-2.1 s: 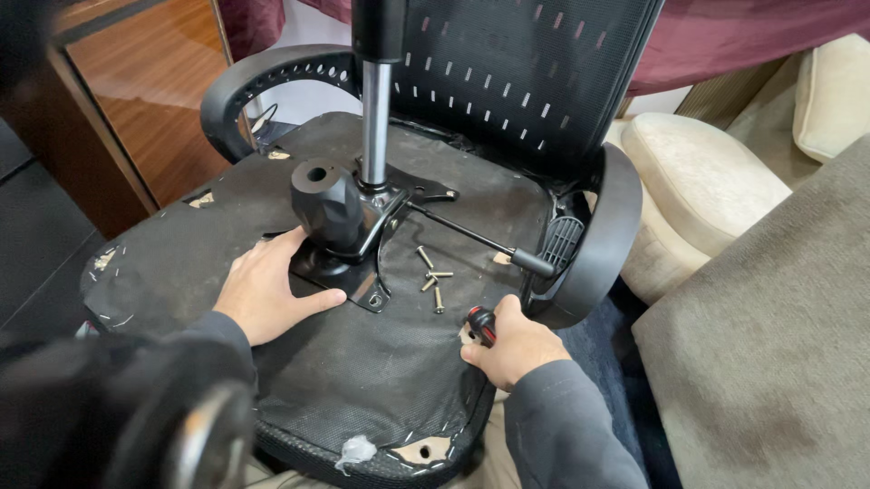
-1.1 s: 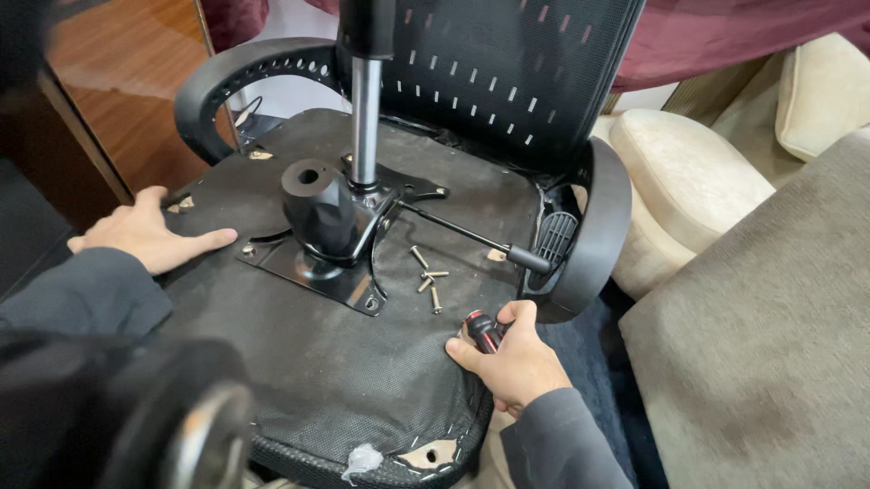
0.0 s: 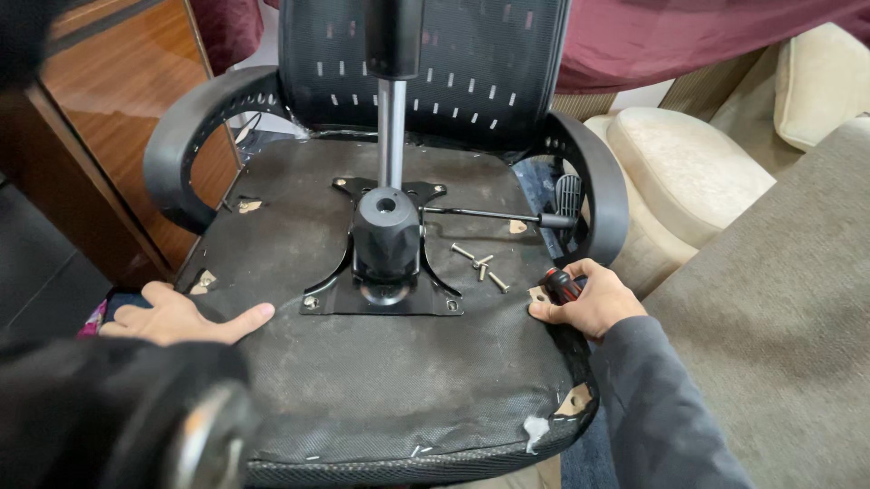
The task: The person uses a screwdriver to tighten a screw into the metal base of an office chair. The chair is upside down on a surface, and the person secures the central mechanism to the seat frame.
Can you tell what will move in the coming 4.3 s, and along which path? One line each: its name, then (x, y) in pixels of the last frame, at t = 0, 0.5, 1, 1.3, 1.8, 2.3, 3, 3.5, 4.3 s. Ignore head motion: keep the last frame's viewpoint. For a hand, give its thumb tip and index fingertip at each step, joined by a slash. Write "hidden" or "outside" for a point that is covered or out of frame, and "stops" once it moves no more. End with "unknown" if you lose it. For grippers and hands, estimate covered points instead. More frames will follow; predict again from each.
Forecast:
black office chair: (390, 220) (391, 220) (418, 216) stops
red and black screwdriver: (561, 285) (551, 276) (454, 305) (473, 275) (488, 268) (465, 229) (426, 247) (428, 240) (419, 256)
silver screw: (310, 302) (310, 302) (310, 302) (310, 302) (310, 302) (310, 302) (313, 298) (310, 302) (268, 297)
left hand: (270, 313)/(159, 309) (235, 352)/(232, 335) (348, 329)/(342, 279) (357, 326)/(363, 293) (367, 304)/(357, 305) (361, 304)/(366, 292) (360, 302)/(372, 291) (361, 300)/(375, 286) (350, 291)/(375, 276)
right hand: (529, 313)/(565, 279) (538, 293)/(562, 261) (430, 307)/(459, 297) (436, 266)/(446, 277) (465, 234)/(472, 242) (440, 225)/(460, 214) (409, 241)/(432, 224) (401, 231)/(429, 226) (388, 252)/(424, 230)

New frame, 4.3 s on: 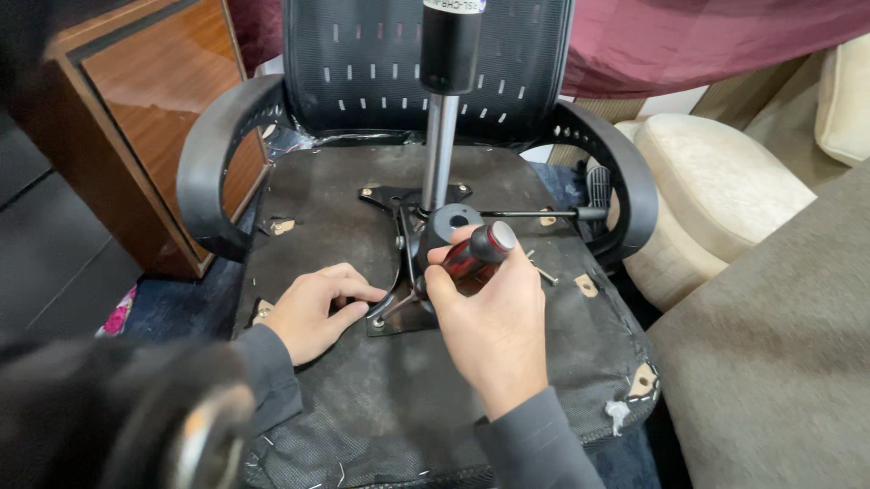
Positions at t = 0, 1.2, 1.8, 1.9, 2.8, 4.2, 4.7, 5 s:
red and black screwdriver: (459, 264) (466, 264) (444, 272) (443, 270) (412, 264) (434, 274) (433, 263) (426, 267)
silver screw: (378, 323) (352, 313) (346, 314) (347, 314) (333, 313) (309, 311) (292, 311) (295, 312)
right hand: (431, 265)/(457, 239) (437, 255)/(465, 253) (413, 270)/(443, 265) (413, 274)/(443, 266) (380, 278)/(401, 260) (406, 280)/(440, 253) (408, 261)/(448, 249) (397, 265)/(439, 252)

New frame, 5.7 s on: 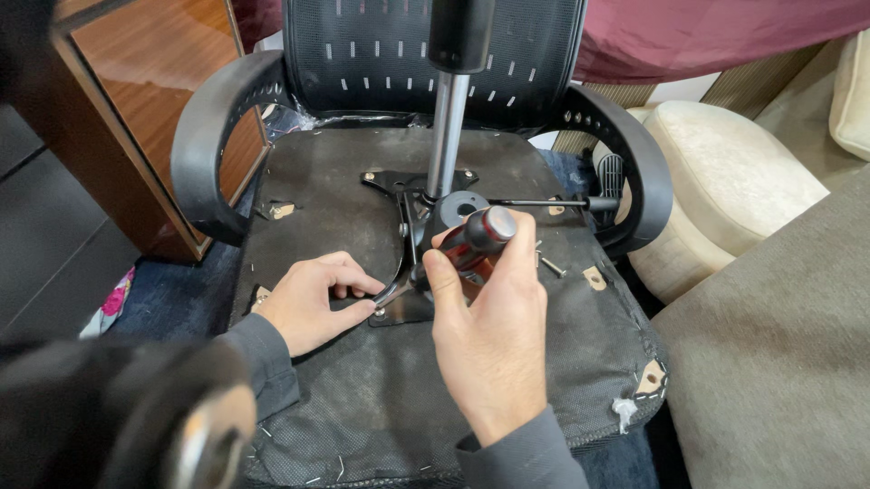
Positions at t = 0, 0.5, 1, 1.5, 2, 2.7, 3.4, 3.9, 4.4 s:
red and black screwdriver: (459, 250) (456, 244) (477, 247) (427, 264) (442, 238) (447, 248) (434, 248) (454, 250) (462, 243)
right hand: (432, 254)/(469, 233) (426, 253)/(469, 228) (442, 234)/(497, 218) (384, 280)/(413, 250) (410, 255)/(435, 216) (412, 258)/(447, 233) (396, 250)/(428, 225) (418, 253)/(449, 220) (422, 249)/(450, 233)

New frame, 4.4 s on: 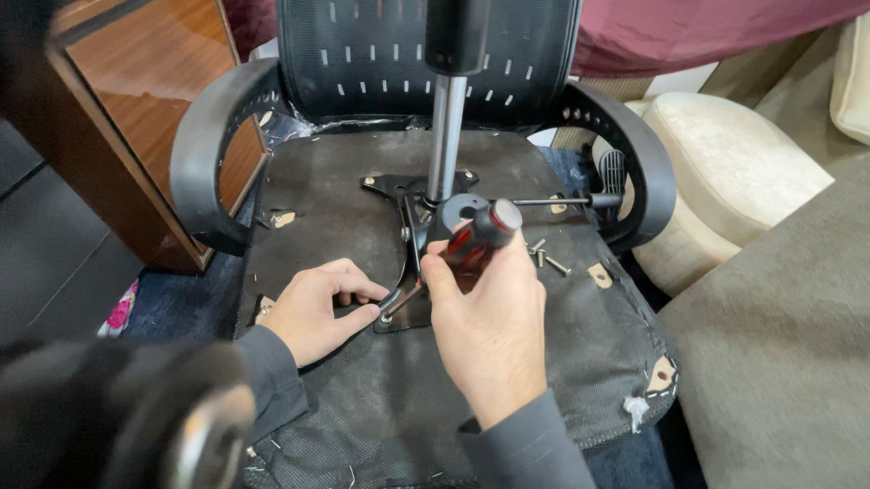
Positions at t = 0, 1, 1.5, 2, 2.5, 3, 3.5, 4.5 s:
red and black screwdriver: (464, 246) (436, 258) (436, 263) (450, 244) (437, 249) (439, 255) (424, 266) (457, 257)
right hand: (423, 253)/(452, 236) (395, 261)/(423, 251) (401, 278)/(423, 249) (419, 258)/(441, 227) (408, 268)/(419, 227) (399, 254)/(427, 241) (387, 281)/(406, 262) (419, 276)/(441, 244)

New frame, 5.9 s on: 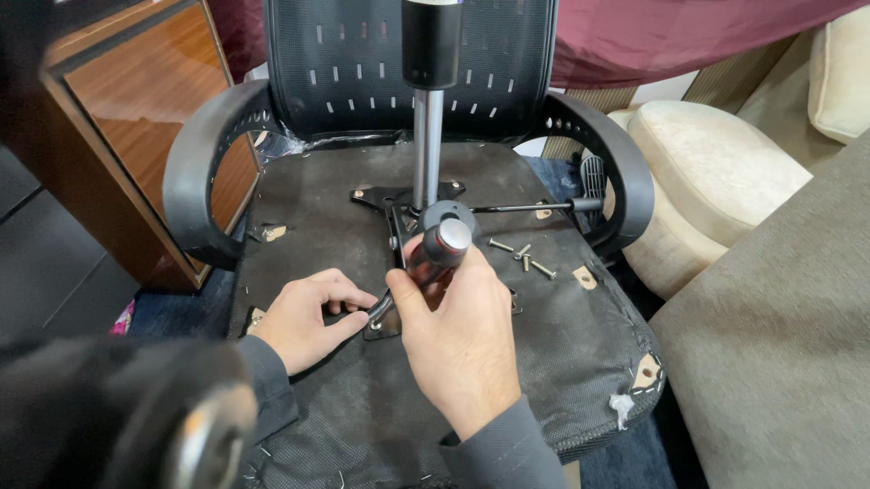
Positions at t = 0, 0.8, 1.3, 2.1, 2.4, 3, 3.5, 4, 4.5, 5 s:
red and black screwdriver: (430, 265) (427, 275) (435, 267) (437, 271) (440, 276) (459, 276) (449, 279) (433, 263) (427, 261) (425, 271)
right hand: (397, 284)/(417, 266) (390, 288)/(416, 245) (406, 281)/(419, 248) (407, 285)/(443, 251) (403, 289)/(422, 268) (424, 274)/(446, 258) (413, 277)/(435, 264) (409, 277)/(425, 223) (402, 273)/(418, 233) (388, 282)/(410, 270)

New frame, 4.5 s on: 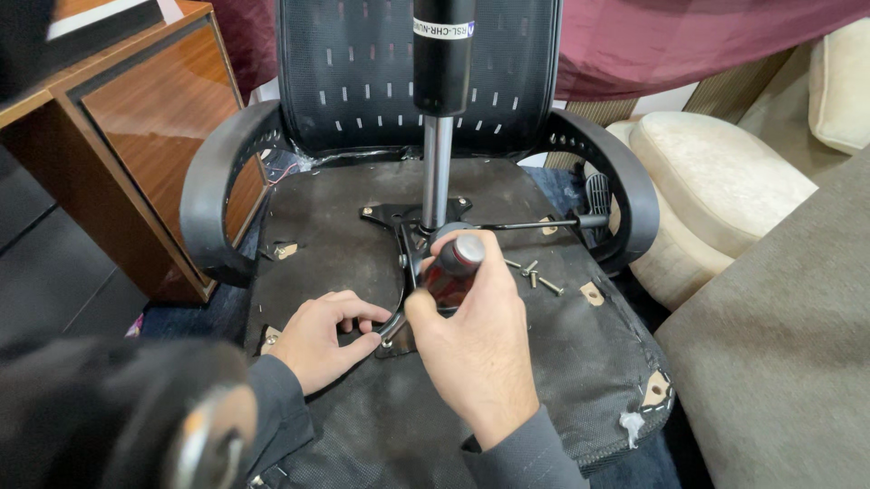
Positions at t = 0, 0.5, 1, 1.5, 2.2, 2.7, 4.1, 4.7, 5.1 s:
red and black screwdriver: (444, 277) (441, 286) (451, 273) (449, 272) (448, 286) (443, 283) (427, 296) (429, 288) (431, 289)
right hand: (419, 290)/(435, 250) (404, 297)/(426, 285) (418, 282)/(443, 257) (417, 288)/(439, 260) (405, 285)/(431, 282) (409, 291)/(431, 275) (391, 307)/(416, 286) (394, 302)/(421, 289) (386, 291)/(414, 284)

